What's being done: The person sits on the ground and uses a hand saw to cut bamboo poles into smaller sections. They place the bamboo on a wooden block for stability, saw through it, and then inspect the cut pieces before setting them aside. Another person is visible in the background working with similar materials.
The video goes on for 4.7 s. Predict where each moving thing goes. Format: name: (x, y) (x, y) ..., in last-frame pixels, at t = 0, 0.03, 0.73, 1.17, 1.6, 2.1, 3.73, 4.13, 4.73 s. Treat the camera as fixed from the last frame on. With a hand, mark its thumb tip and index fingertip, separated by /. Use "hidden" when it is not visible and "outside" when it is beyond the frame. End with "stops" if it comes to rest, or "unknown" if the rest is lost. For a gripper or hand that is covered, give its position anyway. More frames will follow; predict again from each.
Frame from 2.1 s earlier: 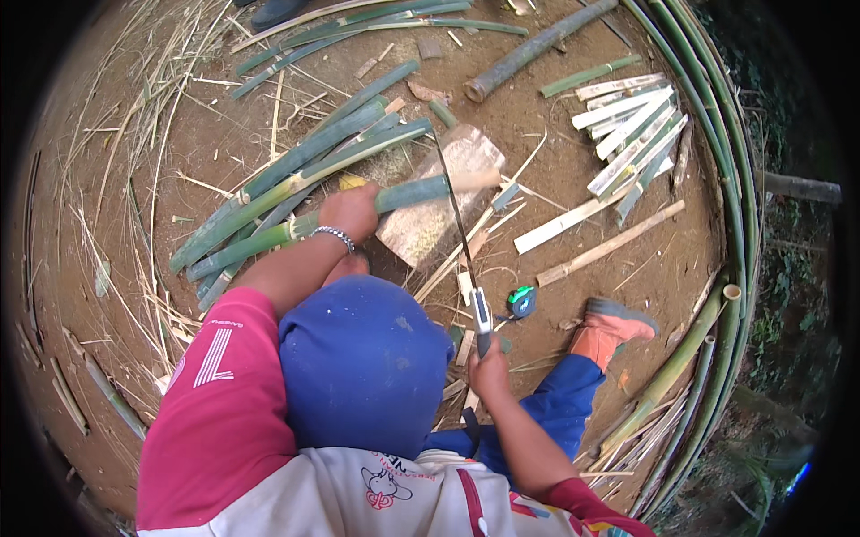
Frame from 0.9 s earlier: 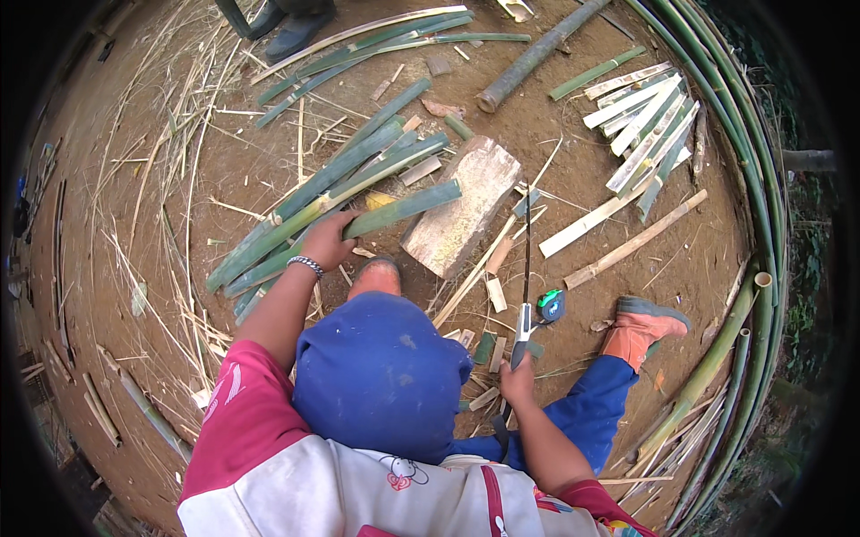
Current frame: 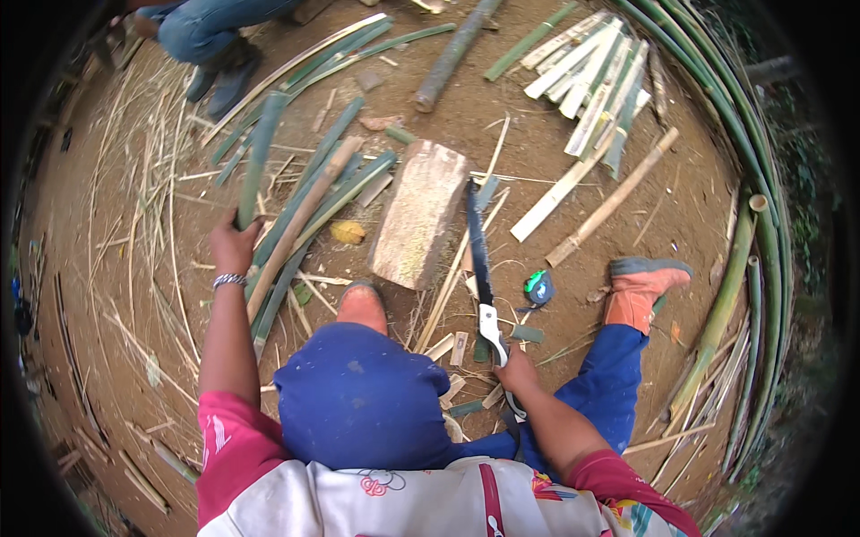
green bamboo slat: (251, 195) (244, 185) (185, 206) (191, 228) (187, 237) (197, 195) (723, 315) (749, 281) (639, 289)
tan bamboo slat: (614, 200) (614, 200) (614, 200) (616, 192) (627, 203) (718, 269) (713, 207) (727, 188) (624, 247)
left hand: (258, 221)/(239, 208) (253, 219)/(235, 207) (203, 184)/(183, 168) (198, 212)/(181, 195) (220, 229)/(204, 217) (251, 212)/(248, 206) (708, 399)/(697, 329) (719, 393)/(695, 338) (745, 240)/(704, 216)
right hand: (496, 369)/(510, 350) (496, 370)/(511, 350) (550, 266)/(565, 269) (547, 249)/(563, 258) (570, 267)/(571, 267) (728, 345)/(721, 347) unknown

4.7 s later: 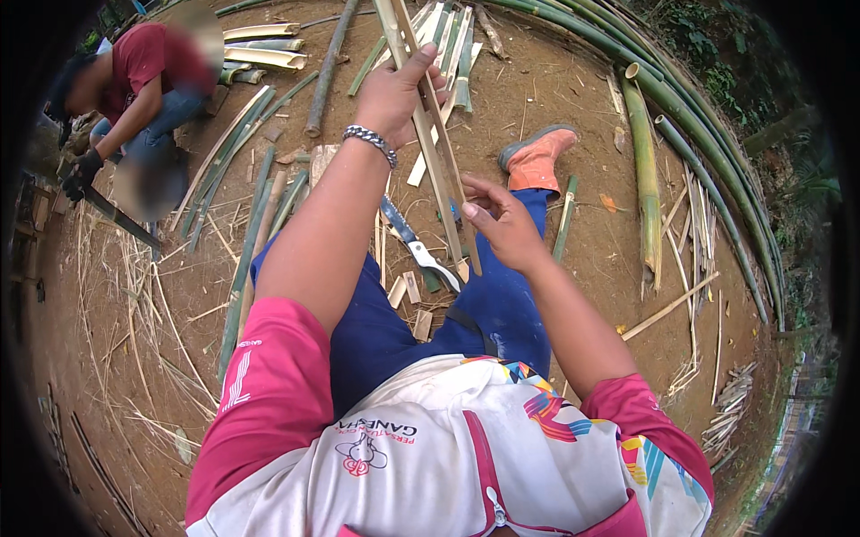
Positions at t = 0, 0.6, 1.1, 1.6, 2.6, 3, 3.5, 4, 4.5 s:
green bamboo slat: (417, 114) (384, 95) (386, 99) (389, 43) (406, 47) (413, 54) (405, 79) (418, 78) (429, 87)
tan bamboo slat: (439, 121) (399, 100) (400, 104) (404, 40) (413, 31) (422, 47) (418, 77) (430, 81) (442, 86)
left hand: (430, 46)/(432, 61) (371, 39)/(388, 55) (367, 23)/(380, 32) (421, 46)/(431, 60) (461, 81)/(448, 92) (467, 84)/(454, 95) (453, 71)/(439, 81) (468, 71)/(453, 77) (487, 84)/(465, 95)
right hand: (464, 208)/(461, 181) (450, 206)/(442, 182) (480, 233)/(470, 237) (466, 242)/(459, 248) (474, 243)/(467, 246) (474, 243)/(468, 244) (469, 237)/(465, 242) (465, 238)/(458, 241) (466, 239)/(458, 242)

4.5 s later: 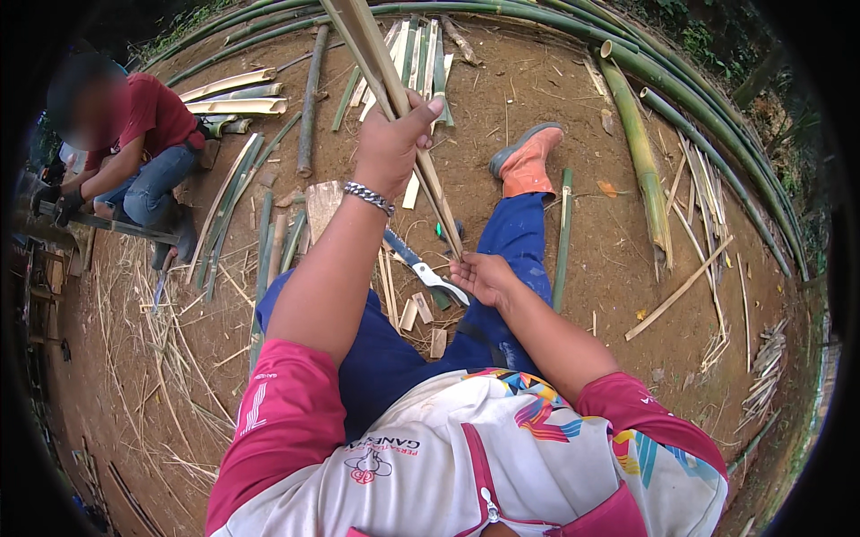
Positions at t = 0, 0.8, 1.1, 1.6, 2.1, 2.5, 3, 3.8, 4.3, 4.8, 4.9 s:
hand saw with white and grey handle: (418, 266) (418, 266) (418, 266) (418, 266) (418, 266) (418, 266) (418, 266) (418, 266) (426, 273) (439, 257) (441, 256)
green bamboo slat: (394, 114) (525, 63) (567, 110) (580, 145) (560, 150) (507, 137) (471, 113) (201, 164) (294, 301) (300, 311) (300, 312)
tan bamboo slat: (406, 110) (580, 40) (641, 74) (680, 101) (658, 88) (575, 72) (541, 19) (362, 181) (334, 217) stops
left hand: (438, 102)/(419, 117) (474, 193)/(460, 182) (481, 207)/(470, 199) (472, 220)/(468, 201) (490, 238)/(473, 197) (484, 204)/(472, 176) (456, 180)/(443, 152) (212, 185)/(207, 171) (300, 294)/(294, 286) (308, 298)/(301, 287) (309, 298)/(302, 287)
right hand: (464, 253)/(457, 258) (604, 66)/(582, 7) (597, 74)/(600, 42) (618, 115)/(631, 110) (580, 118)/(593, 112) (469, 139)/(485, 124) (441, 116)/(474, 63) (424, 235)/(433, 216) (457, 305)/(459, 283) (468, 295)/(468, 281) (473, 295)/(471, 282)

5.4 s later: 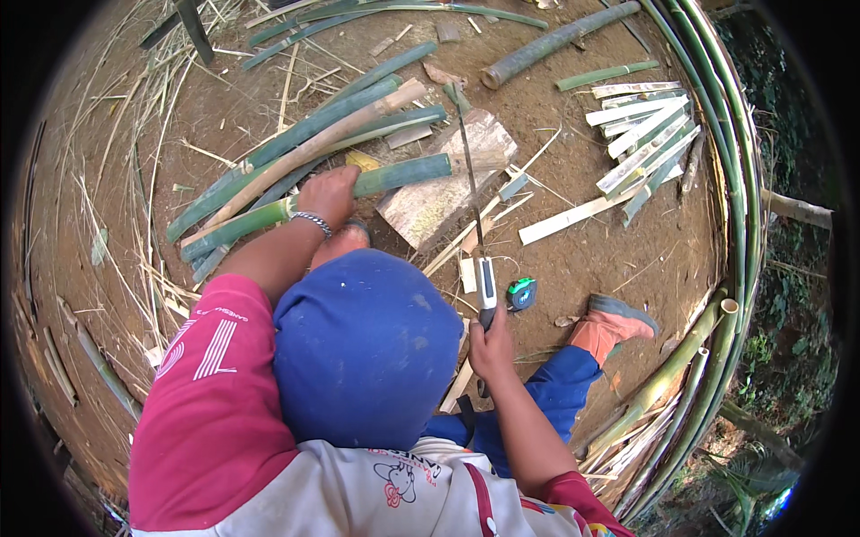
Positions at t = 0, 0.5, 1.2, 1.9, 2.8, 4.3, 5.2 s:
hand saw with white and grey handle: (484, 262) (475, 281) (460, 193) (472, 269) (474, 296) (468, 211) (467, 205)
right hand: (476, 321)/(492, 299) (473, 341)/(487, 324) (465, 259)/(480, 245) (470, 336)/(486, 316) (473, 339)/(482, 325) (473, 277)/(478, 262) (471, 273)/(476, 262)

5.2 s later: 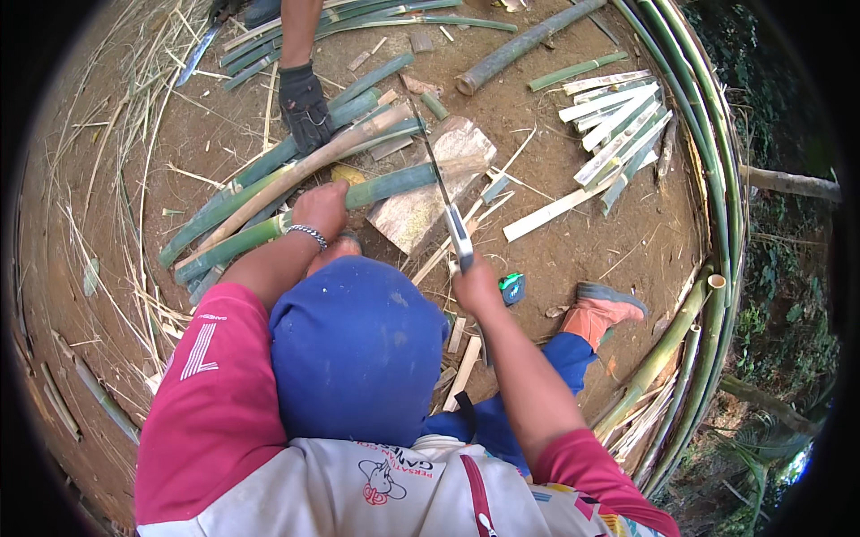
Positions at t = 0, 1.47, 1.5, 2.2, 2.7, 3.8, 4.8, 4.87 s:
hand saw with white and grey handle: (450, 208) (440, 189) (446, 203) (454, 256) (448, 209) (452, 242) (461, 290) (461, 294)
right hand: (460, 272)/(464, 261) (453, 261)/(459, 251) (455, 270)/(460, 259) (461, 310)/(465, 294) (458, 269)/(463, 261) (459, 301)/(464, 289) (461, 329)/(467, 317) (461, 330)/(466, 317)

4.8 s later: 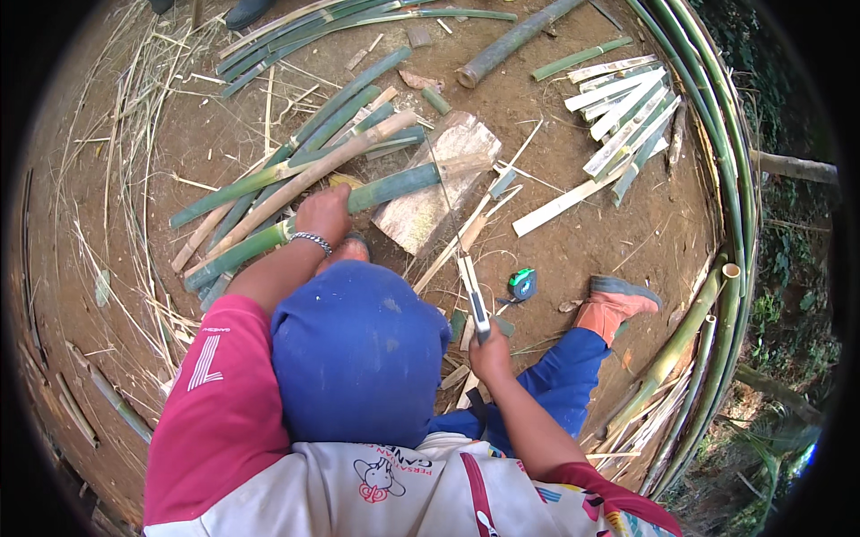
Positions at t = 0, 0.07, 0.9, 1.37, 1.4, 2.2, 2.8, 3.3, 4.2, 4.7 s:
hand saw with white and grey handle: (473, 289) (474, 292) (462, 253) (451, 223) (457, 250) (447, 191) (470, 294) (472, 301) (493, 291) (476, 293)
green bamboo slat: (312, 217) (314, 218) (315, 216) (315, 213) (315, 215) (317, 213) (312, 217) (313, 217) (314, 214) (279, 178)
tan bamboo slat: (460, 166) (461, 166) (459, 166) (460, 165) (458, 165) (463, 166) (456, 165) (457, 175) (384, 164) (340, 160)
left hand: (339, 211)/(340, 201) (338, 210)/(339, 201) (339, 208)/(341, 200) (336, 210)/(337, 200) (336, 211)/(337, 201) (340, 208)/(341, 201) (335, 211)/(337, 202) (337, 206)/(339, 199) (340, 219)/(337, 186) (291, 199)/(293, 182)
right hand: (474, 328)/(480, 316) (474, 329)/(479, 316) (468, 311)/(474, 297) (463, 292)/(468, 276) (465, 308)/(471, 291) (457, 257)/(461, 245) (474, 341)/(477, 331) (472, 344)/(476, 331) (468, 334)/(477, 333) (457, 346)/(470, 335)

